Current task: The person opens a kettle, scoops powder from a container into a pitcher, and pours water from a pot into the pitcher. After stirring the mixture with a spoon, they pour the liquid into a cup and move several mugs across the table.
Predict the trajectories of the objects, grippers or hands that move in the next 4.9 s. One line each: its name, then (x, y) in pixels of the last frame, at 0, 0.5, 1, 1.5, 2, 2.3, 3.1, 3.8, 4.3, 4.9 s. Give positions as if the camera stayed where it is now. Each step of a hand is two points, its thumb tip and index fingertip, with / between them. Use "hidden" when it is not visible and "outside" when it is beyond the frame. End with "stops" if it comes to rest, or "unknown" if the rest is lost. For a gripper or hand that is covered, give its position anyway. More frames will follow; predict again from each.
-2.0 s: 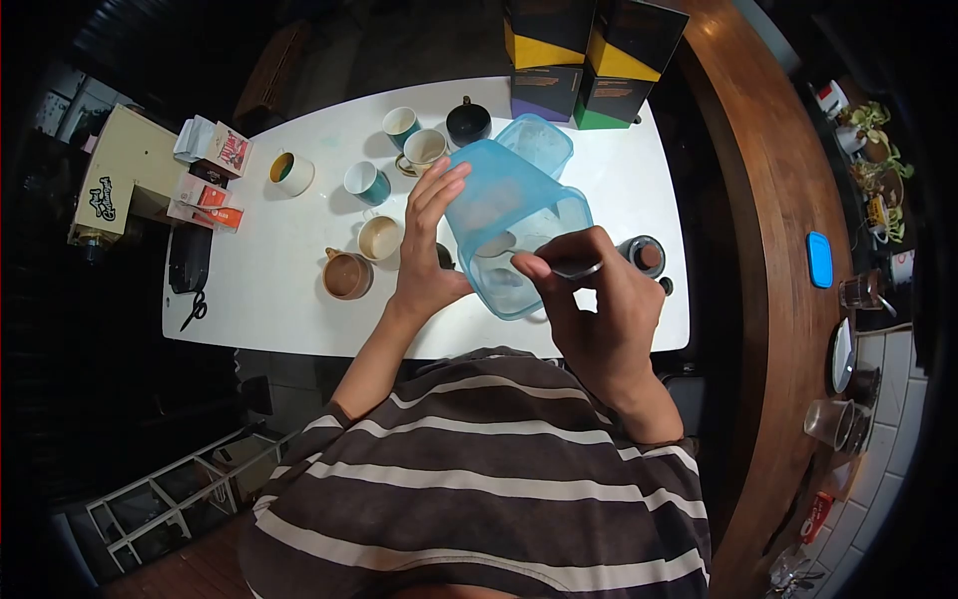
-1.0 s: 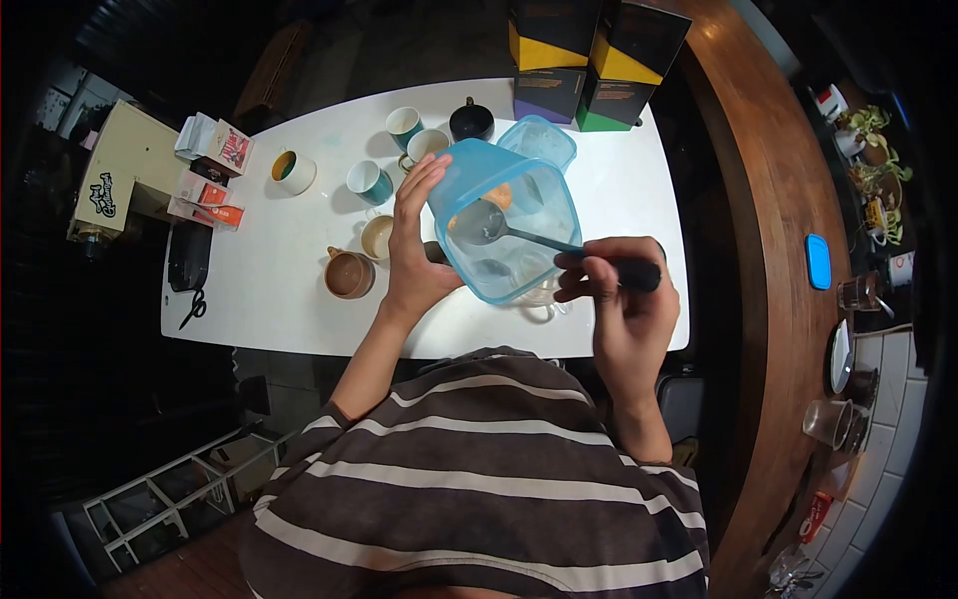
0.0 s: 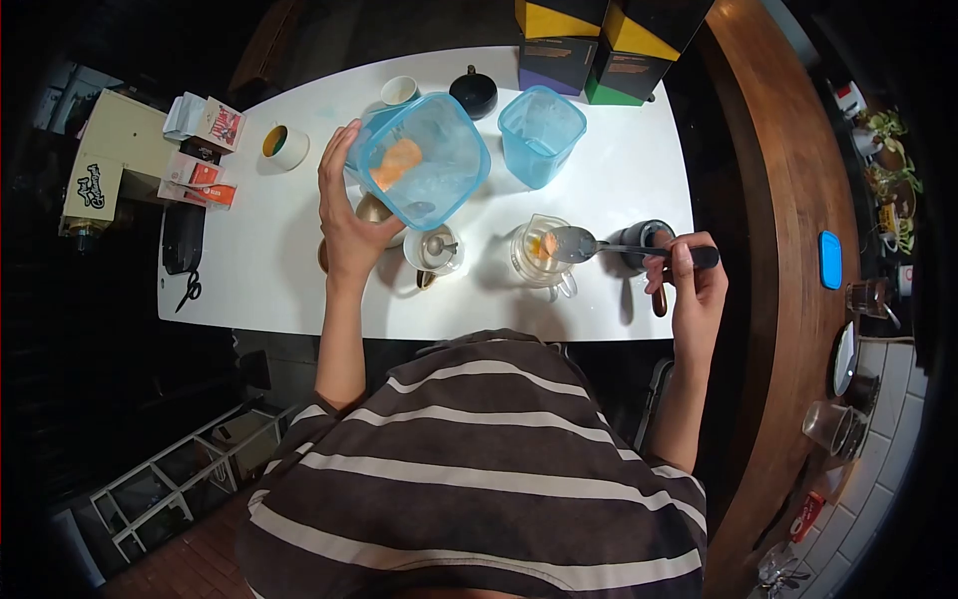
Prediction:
blue plastic container with orange powder: (421, 160) (430, 162) (469, 179) (503, 183) (498, 183) (496, 182) (488, 172) (424, 146) (456, 155) (585, 223)
long metal spoon: (626, 249) (590, 260) (652, 220) (537, 186) (534, 186) (552, 192) (585, 183) (605, 251) (669, 238) (629, 230)
left hand: (421, 198)/(359, 126) (438, 198)/(371, 120) (469, 208)/(423, 121) (496, 205)/(466, 122) (504, 209)/(453, 124) (500, 210)/(449, 120) (489, 208)/(442, 117) (434, 186)/(373, 112) (460, 197)/(399, 110) (583, 261)/(544, 163)
right hand: (682, 240)/(667, 246) (615, 288)/(603, 274) (725, 268)/(725, 255) (524, 205)/(553, 185) (531, 208)/(552, 187) (561, 214)/(579, 193) (645, 190)/(633, 189) (623, 284)/(617, 263) (722, 279)/(721, 274) (649, 232)/(653, 225)

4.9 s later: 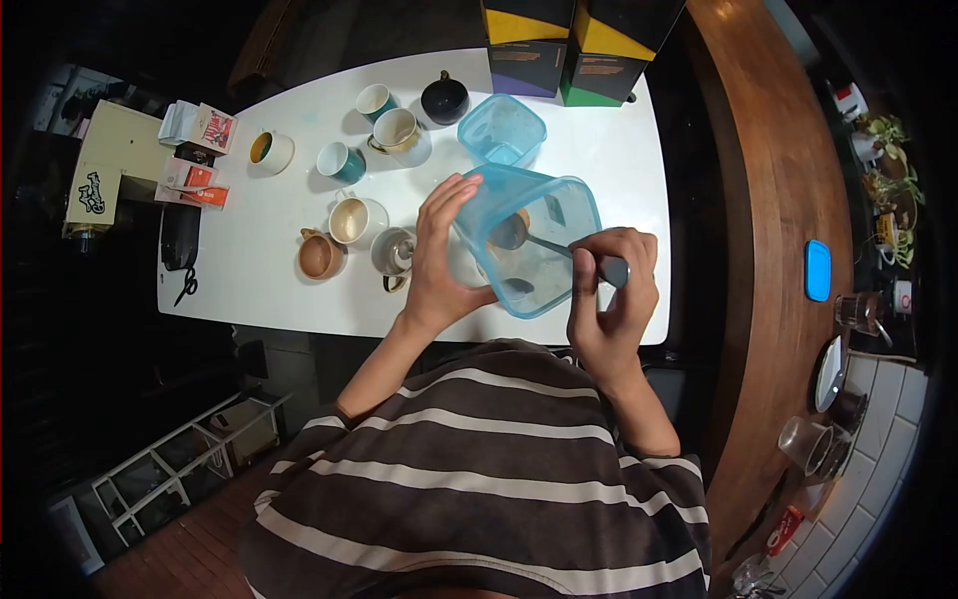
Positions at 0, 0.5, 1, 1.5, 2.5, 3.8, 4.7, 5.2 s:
blue plastic container with orange powder: (527, 237) (611, 237) (683, 179) (623, 147) (611, 150) stops
long metal spoon: (555, 249) (652, 241) (719, 190) (657, 152) (639, 149) stops
black gooseneck kettle: (615, 251) (615, 251) (615, 251) (615, 251) (615, 251) (617, 243) (592, 226) (583, 214)
left hand: (523, 274)/(473, 183) (597, 280)/(571, 190) (599, 273)/(535, 169) (510, 305)/(477, 245) (514, 284)/(482, 232) (516, 293)/(486, 225) (501, 285)/(484, 225) (503, 285)/(486, 223)
right hand: (579, 250)/(581, 244) (674, 228)/(670, 229) (738, 176)/(734, 188) (665, 134)/(670, 142) (649, 241)/(651, 276) (626, 254)/(618, 301) (569, 254)/(596, 296) (553, 247)/(582, 275)

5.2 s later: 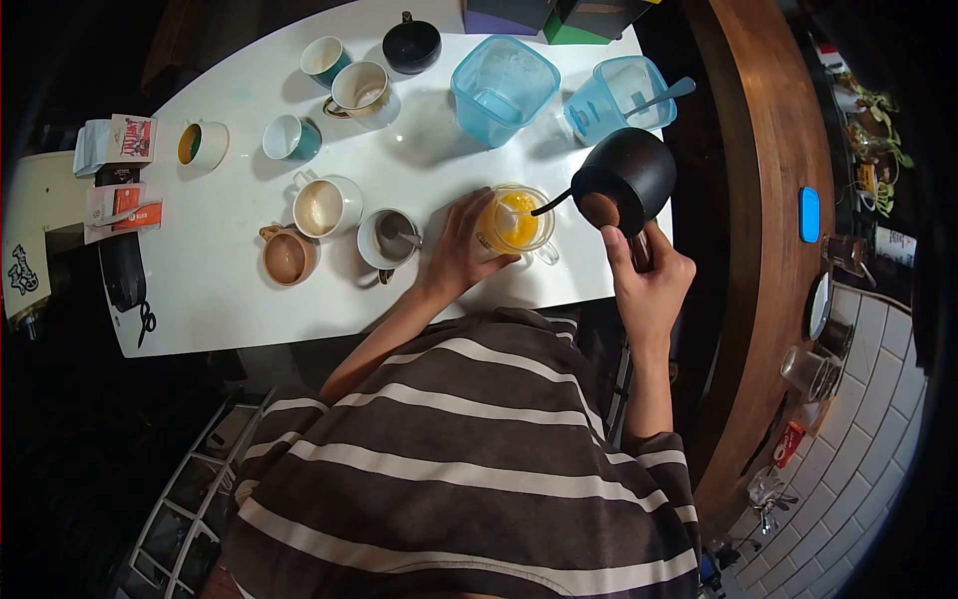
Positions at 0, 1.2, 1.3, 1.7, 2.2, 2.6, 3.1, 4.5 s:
black gooseneck kettle: (623, 180) (620, 205) (618, 203) (613, 187) (617, 178) (625, 180) (621, 204) (615, 196)
right hand: (599, 222)/(626, 247) (594, 267)/(631, 260) (594, 266)/(630, 260) (585, 252)/(625, 244) (585, 249)/(628, 237) (601, 247)/(637, 224) (606, 272)/(639, 248) (597, 260)/(632, 245)

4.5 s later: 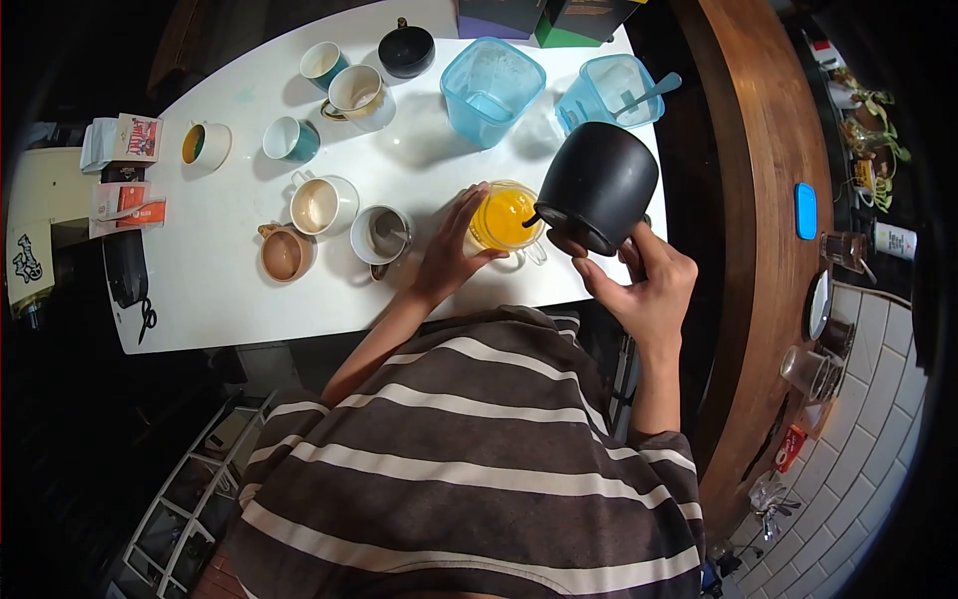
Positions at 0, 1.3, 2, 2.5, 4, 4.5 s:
small metal teaspoon: (398, 232) (398, 232) (398, 232) (398, 232) (529, 217) (517, 221)
left hand: (504, 250)/(486, 185) (488, 272)/(446, 211) (415, 286)/(402, 291) (378, 280)/(335, 257) (488, 282)/(458, 216) (513, 252)/(485, 182)
right hand: (580, 249)/(616, 235) (633, 197)/(619, 234) (650, 215)/(653, 232) (389, 268)/(432, 254) (548, 223)/(565, 223) (540, 224)/(534, 211)

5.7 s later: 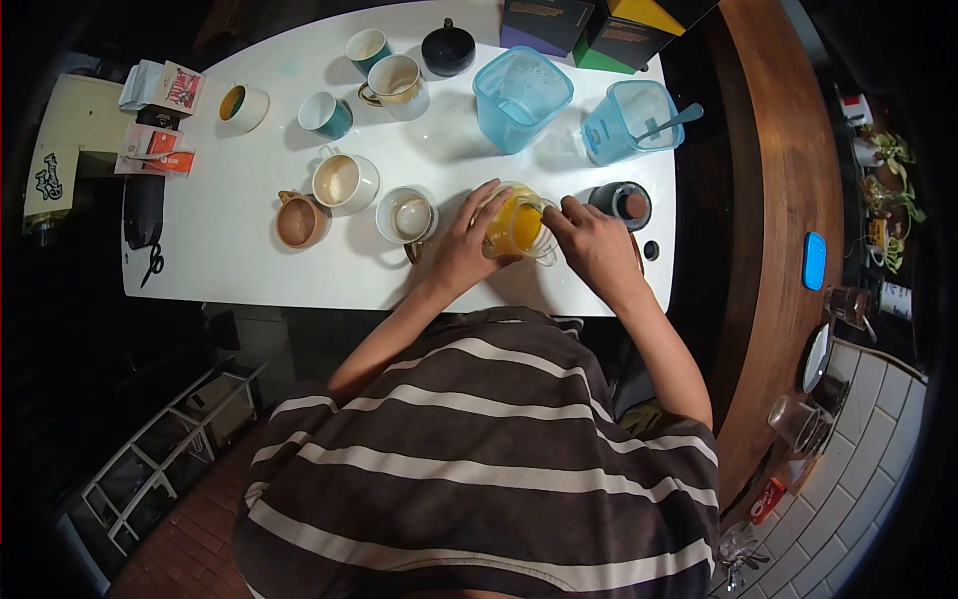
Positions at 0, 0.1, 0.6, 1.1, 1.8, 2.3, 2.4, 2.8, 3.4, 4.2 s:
clear glass pitcher: (516, 223) (516, 224) (516, 224) (516, 224) (514, 225) (514, 225) (514, 225) (516, 224) (512, 226) (499, 202)
small metal teaspoon: (536, 208) (533, 219) (531, 224) (532, 227) (527, 217) (536, 214) (537, 223) (539, 219) (528, 229) (514, 243)
right hand: (562, 230)/(554, 213) (558, 235)/(552, 220) (553, 237)/(546, 222) (546, 236)/(545, 223) (540, 229)/(542, 215) (545, 225)/(551, 216) (547, 226)/(552, 218) (548, 221)/(558, 214) (536, 220)/(550, 220) (498, 282)/(515, 277)

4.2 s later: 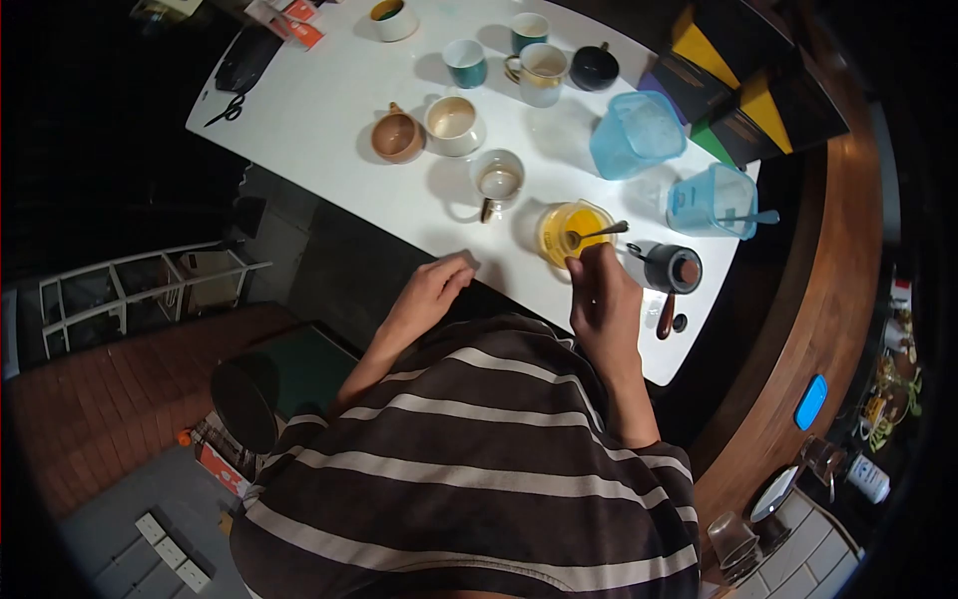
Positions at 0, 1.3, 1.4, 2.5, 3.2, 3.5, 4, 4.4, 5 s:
left hand: (470, 270)/(464, 271) (193, 294)/(203, 300) (176, 266)/(183, 269) (142, 166)/(144, 165) (166, 67)/(164, 77) (192, 41)/(187, 51) (197, 19)/(193, 26) (209, 0)/(205, 7) outside
right hand: (565, 261)/(583, 263) (193, 189)/(190, 186) (173, 180)/(171, 179) (143, 153)/(147, 153) (162, 81)/(165, 84) (170, 61)/(172, 65) (176, 51)/(178, 56) (187, 34)/(190, 36) outside

